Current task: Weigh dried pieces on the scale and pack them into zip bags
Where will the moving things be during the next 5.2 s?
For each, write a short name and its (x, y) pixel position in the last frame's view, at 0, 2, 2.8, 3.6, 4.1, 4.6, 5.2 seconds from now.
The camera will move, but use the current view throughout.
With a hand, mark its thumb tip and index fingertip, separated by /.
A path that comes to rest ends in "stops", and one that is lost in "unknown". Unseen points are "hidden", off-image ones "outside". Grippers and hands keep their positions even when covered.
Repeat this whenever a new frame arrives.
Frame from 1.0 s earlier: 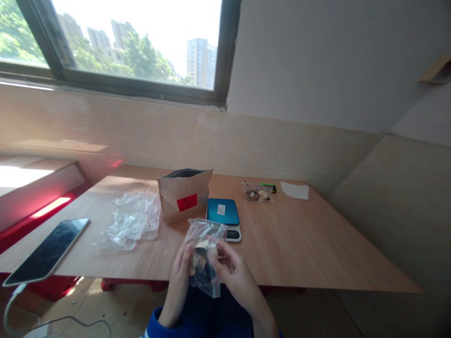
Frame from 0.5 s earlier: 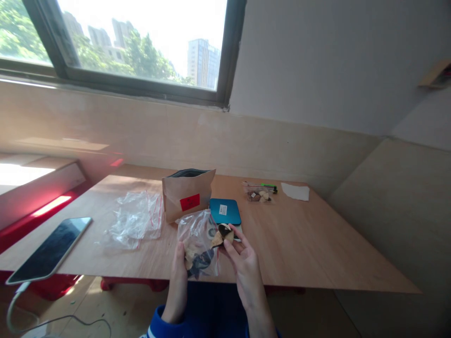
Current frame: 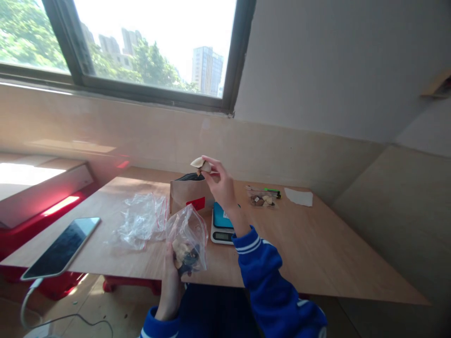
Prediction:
clear zip bag with red seal: (187, 240) (191, 251) (185, 244) (178, 242) (182, 245) (178, 243) (173, 240)
tan dried pieces: hidden (185, 255) (196, 217) hidden hidden hidden hidden
small dark dried piece: hidden hidden hidden (178, 229) (183, 222) (189, 213) hidden
left hand: (172, 242)/(189, 243) (170, 244)/(190, 240) (164, 239)/(182, 228) (158, 241)/(173, 231) (162, 242)/(177, 231) unknown
right hand: (204, 171)/(202, 157) (192, 280)/(180, 251) (198, 227)/(197, 214) (202, 175)/(199, 171) (183, 238)/(174, 236) (190, 213)/(184, 207) (198, 200)/(191, 200)

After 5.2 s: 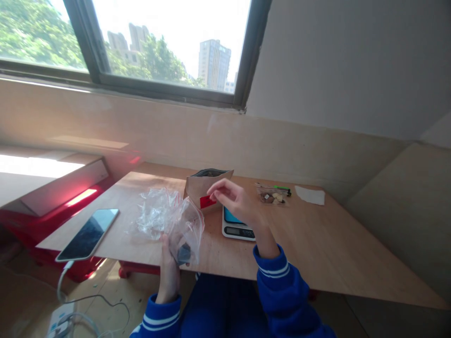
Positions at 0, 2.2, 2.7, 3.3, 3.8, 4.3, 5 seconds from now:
clear zip bag with red seal: (186, 233) (184, 236) (174, 226) (163, 213) stops
clear zip bag with red seal and white label: (273, 198) (273, 198) (273, 198) (273, 198) (275, 195) (269, 217) (236, 225)
dark curved dried piece: (184, 253) (221, 188) hidden hidden hidden hidden hidden
left hand: (167, 234)/(182, 221) (169, 232)/(169, 220) unknown
right hand: (213, 195)/(207, 195) (225, 190)/(220, 182) (222, 177)/(215, 166) (259, 202)/(266, 196) (271, 203)/(268, 204) (281, 222)/(283, 225) (233, 236)/(234, 235)

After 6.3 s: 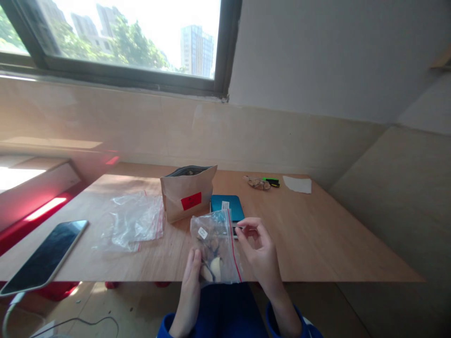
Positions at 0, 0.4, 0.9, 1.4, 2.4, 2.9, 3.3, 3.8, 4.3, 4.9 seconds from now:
clear zip bag with red seal and white label: (215, 247) (214, 253) (209, 251) (186, 242) (171, 242) (174, 249) (186, 262) (186, 260) (183, 256) (182, 254)
broad tan dried piece: hidden (206, 251) (207, 248) (222, 212) hidden hidden hidden hidden hidden hidden
cream and dark dried pieces: hidden (212, 273) (207, 272) (185, 260) (173, 261) (175, 267) (182, 273) (188, 258) (201, 253) (195, 165)
right hand: (234, 230)/(236, 228) (212, 248)/(210, 232) (208, 253)/(207, 239) (227, 211)/(224, 202) (193, 171)/(194, 179) (186, 264)/(179, 252) (182, 291)/(157, 270) (187, 270)/(183, 258) (202, 263)/(192, 250) (194, 164)/(192, 156)

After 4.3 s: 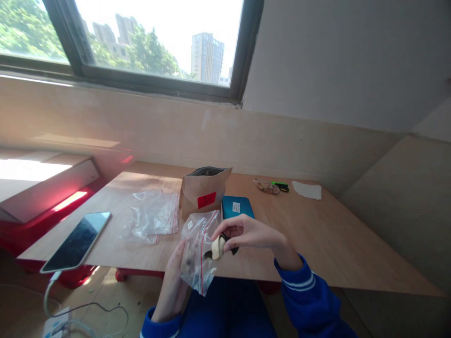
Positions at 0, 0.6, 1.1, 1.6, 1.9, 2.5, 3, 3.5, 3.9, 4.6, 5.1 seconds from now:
clear zip bag with red seal and white label: (199, 251) (198, 249) (197, 248) (190, 244) (195, 245) (165, 242) (153, 240) (151, 218) stops
clear zip bag with red seal and white label: (267, 187) (267, 187) (267, 187) (267, 187) (267, 187) (267, 187) (267, 187) (267, 187) (262, 173) (252, 236) (238, 254)
cream and dark dried pieces: (220, 247) (214, 166) (208, 171) hidden hidden hidden hidden hidden hidden hidden hidden
thin flat dried piece: hidden (186, 265) (184, 264) (178, 257) (188, 255) (211, 191) hidden hidden hidden hidden hidden
left hand: (184, 242)/(192, 236) (180, 243)/(184, 236) (178, 245)/(181, 236) (166, 244)/(179, 232) (176, 247)/(178, 236) (152, 244)/(158, 240) (140, 243)/(146, 238) (127, 208)/(119, 207) (170, 225)/(171, 215) (230, 243)/(230, 243) (241, 263)/(233, 272)
right hand: (224, 254)/(212, 243) (214, 165)/(211, 158) (210, 164)/(208, 159) (209, 236)/(202, 247) (185, 259)/(179, 252) (219, 186)/(215, 178) (252, 180)/(248, 176) (263, 190)/(264, 185) (264, 189)/(265, 185) (254, 228)/(245, 226) (237, 257)/(234, 256)

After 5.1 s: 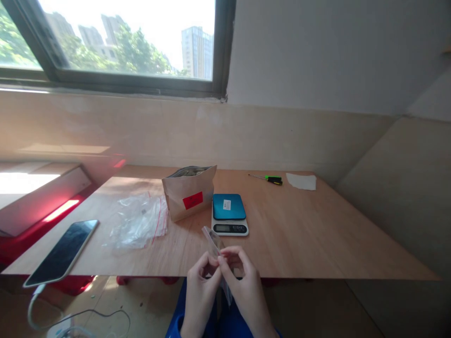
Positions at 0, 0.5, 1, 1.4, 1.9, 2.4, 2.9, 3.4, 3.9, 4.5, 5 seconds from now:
clear zip bag with red seal and white label: (217, 255) (218, 259) (242, 284) (219, 266) (224, 269) (203, 247) (178, 246) (177, 245) (181, 238) (186, 243) (189, 249)
tan dried piece with dark skin: hidden hidden (236, 265) (210, 252) (220, 255) (215, 239) (180, 167) hidden hidden hidden hidden
dark and tan dried pieces: hidden hidden hidden hidden hidden hidden (177, 252) (177, 252) (181, 246) (181, 249) (193, 249)
left hand: (226, 263)/(219, 273) (221, 265)/(214, 276) (201, 265)/(217, 249) (210, 261)/(209, 246) (212, 257)/(218, 250) (188, 246)/(201, 237) (161, 250)/(176, 238) (161, 249)/(173, 236) (162, 245)/(175, 231) (168, 244)/(185, 236) (169, 243)/(177, 229)
right hand: (221, 258)/(220, 256) (236, 251)/(235, 253) (254, 239)/(252, 241) (239, 246)/(235, 246) (231, 249)/(219, 237) (220, 238)/(216, 229) (187, 167)/(178, 162) (187, 172)/(186, 182) (191, 225)/(185, 230) (183, 264)/(179, 243) (192, 264)/(188, 243)

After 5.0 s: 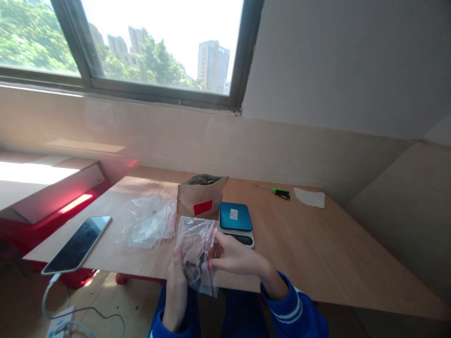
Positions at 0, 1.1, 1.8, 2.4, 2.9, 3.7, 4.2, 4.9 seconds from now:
clear zip bag with red seal and white label: (198, 255) (179, 250) (193, 250) (147, 224) (152, 221) stops
curled tan dried piece: hidden (174, 270) (184, 265) (211, 182) hidden hidden hidden hidden
left hand: (178, 247)/(185, 233) (158, 250)/(179, 240) (169, 247)/(178, 233) (121, 220)/(137, 215) (144, 211)/(145, 200) (109, 222)/(75, 228) (105, 228)/(76, 232) (139, 226)/(136, 218)
right hand: (201, 271)/(197, 249) (212, 177)/(212, 184) (185, 280)/(174, 270) (209, 186)/(210, 177) (229, 195)/(225, 187) (287, 253)/(284, 248) (291, 256)/(290, 251) (287, 256)/(285, 253)

